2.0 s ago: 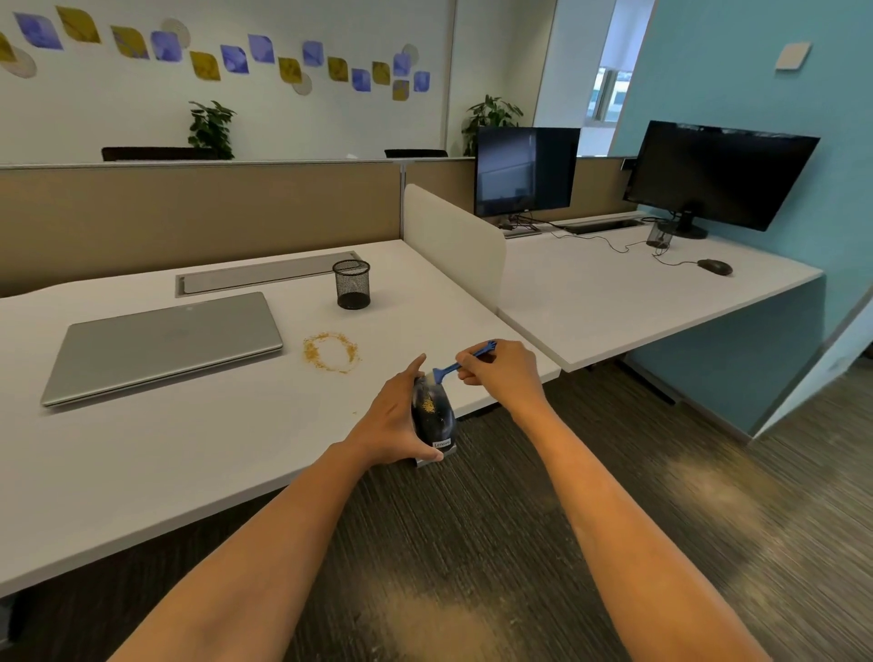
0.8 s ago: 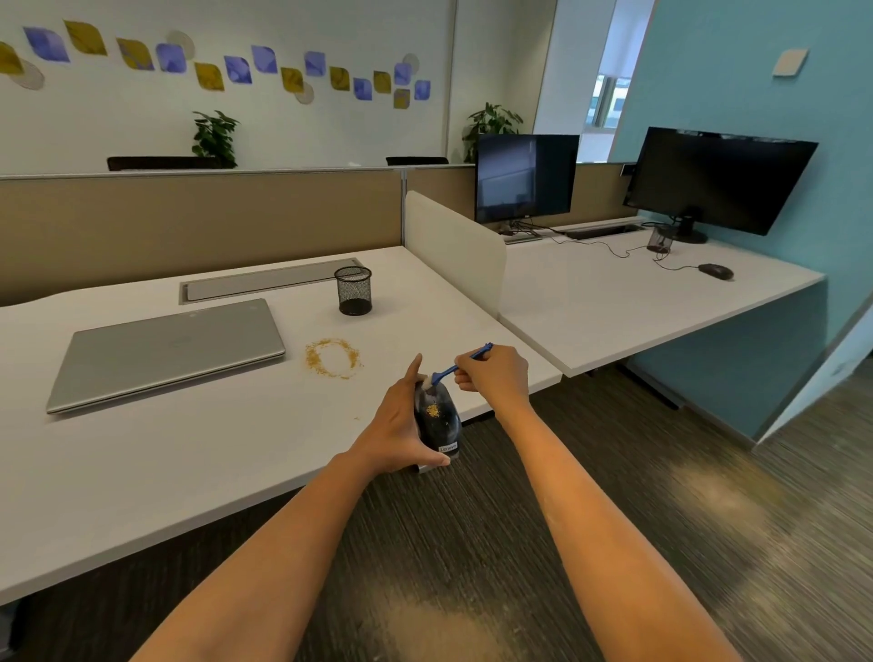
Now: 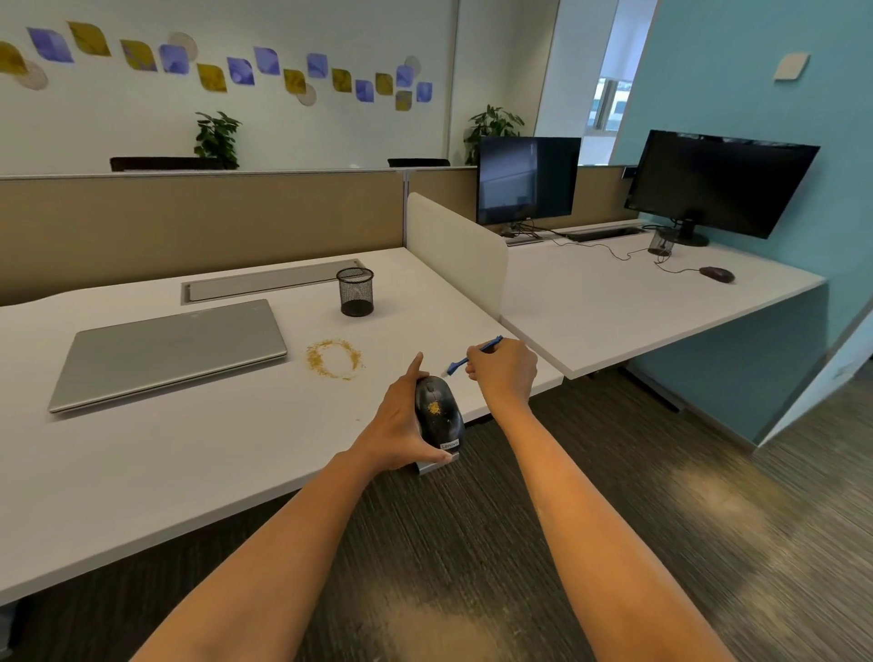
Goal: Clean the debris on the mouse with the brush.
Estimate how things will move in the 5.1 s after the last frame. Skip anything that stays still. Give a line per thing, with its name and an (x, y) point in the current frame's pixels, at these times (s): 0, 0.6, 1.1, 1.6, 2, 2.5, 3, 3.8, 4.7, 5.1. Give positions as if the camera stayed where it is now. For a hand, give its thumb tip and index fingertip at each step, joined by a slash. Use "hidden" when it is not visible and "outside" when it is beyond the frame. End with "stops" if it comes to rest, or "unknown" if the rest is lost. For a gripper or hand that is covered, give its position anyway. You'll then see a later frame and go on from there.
small blue brush: (471, 356) (463, 354) (462, 353) (457, 370) (453, 383) (458, 388) (467, 392) (497, 380) (474, 397) (486, 394)
left hand: (458, 456)/(422, 353) (459, 456)/(425, 352) (459, 453)/(425, 350) (446, 451)/(419, 359) (447, 451)/(423, 370) (453, 448)/(431, 368) (451, 451)/(428, 369) (456, 456)/(434, 374) (454, 450)/(428, 366) (447, 448)/(422, 364)
right hand: (474, 348)/(471, 358) (462, 339)/(464, 352) (461, 339)/(461, 350) (452, 362)/(455, 368) (448, 376)/(450, 377) (455, 383)/(455, 386) (463, 386)/(464, 388) (496, 376)/(491, 372) (464, 398)/(453, 386) (486, 397)/(478, 386)

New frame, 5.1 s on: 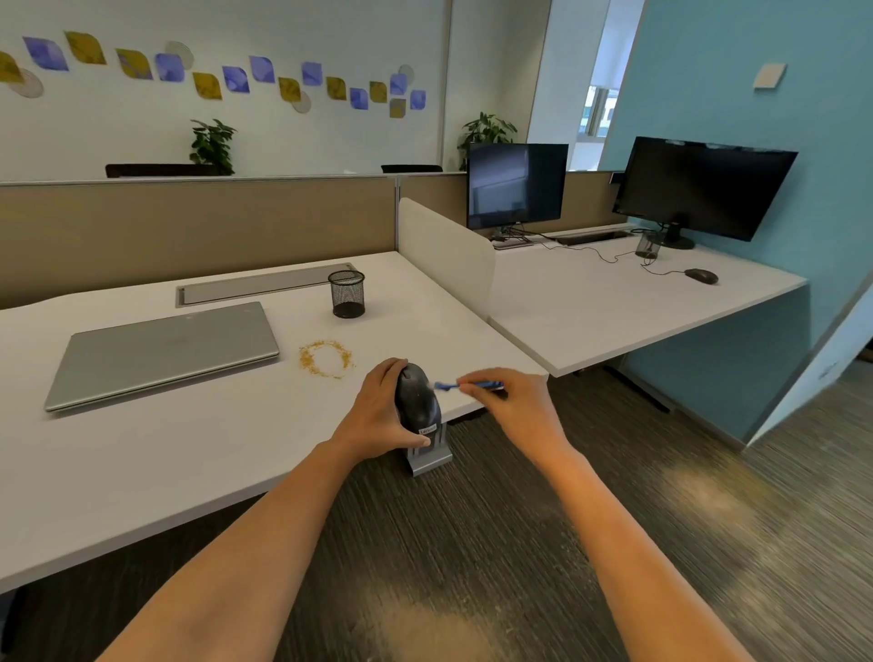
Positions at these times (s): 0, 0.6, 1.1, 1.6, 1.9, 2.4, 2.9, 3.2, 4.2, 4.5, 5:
black computer mouse: (417, 400) (411, 391) (414, 392) (416, 392) (403, 386) (403, 391) (418, 400) (424, 408) (414, 406) (396, 389) (396, 381)
small blue brush: (465, 385) (452, 381) (440, 359) (441, 359) (441, 411) (433, 410) (438, 389) (459, 360) (448, 361) (447, 403) (469, 428)
left hand: (431, 439)/(407, 360) (425, 431)/(400, 353) (429, 431)/(405, 354) (430, 432)/(406, 354) (419, 426)/(393, 352) (419, 433)/(396, 358) (434, 439)/(407, 360) (448, 451)/(412, 354) (438, 448)/(403, 362) (420, 427)/(382, 352) (423, 416)/(382, 345)
right hand: (465, 388)/(458, 378) (453, 381)/(446, 375) (439, 358)/(434, 352) (440, 357)/(437, 351) (436, 410)/(430, 405) (430, 401)/(429, 402) (438, 378)/(442, 380) (460, 349)/(460, 357) (449, 357)/(446, 355) (448, 407)/(440, 399) (468, 431)/(459, 424)

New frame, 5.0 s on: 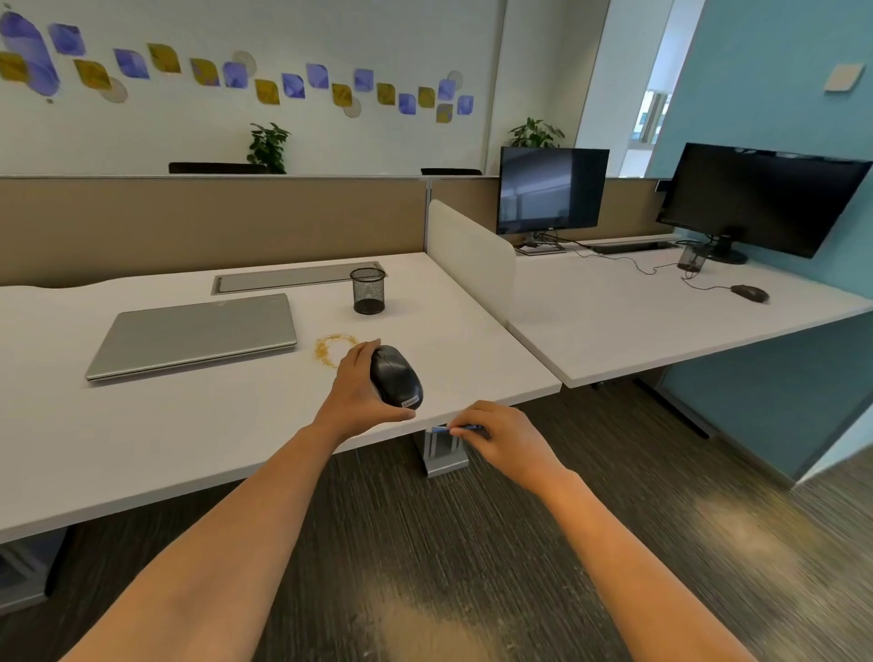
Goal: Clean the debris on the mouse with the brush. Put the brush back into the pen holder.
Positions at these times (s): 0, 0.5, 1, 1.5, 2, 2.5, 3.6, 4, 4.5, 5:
black computer mouse: (396, 377) (383, 380) (356, 345) (347, 338) (343, 344) stops
small blue brush: (456, 429) (471, 342) (421, 299) (397, 282) (388, 280) (382, 282) (376, 260) (373, 268) (372, 282) (371, 280)
left hand: (414, 413)/(381, 340) (399, 412)/(374, 348) (367, 368)/(352, 322) (353, 353)/(345, 319) (348, 358)/(342, 326) (345, 359)/(344, 330) (338, 316)/(332, 305) (336, 312)/(328, 300) stops
right hand: (455, 431)/(447, 424) (485, 342)/(479, 342) (430, 299)/(427, 299) (405, 284)/(403, 285) (396, 282)/(394, 282) (390, 284)/(388, 284) (381, 256)/(385, 257) (376, 257)/(382, 259) (373, 270)/(380, 270) (371, 266)/(378, 262)

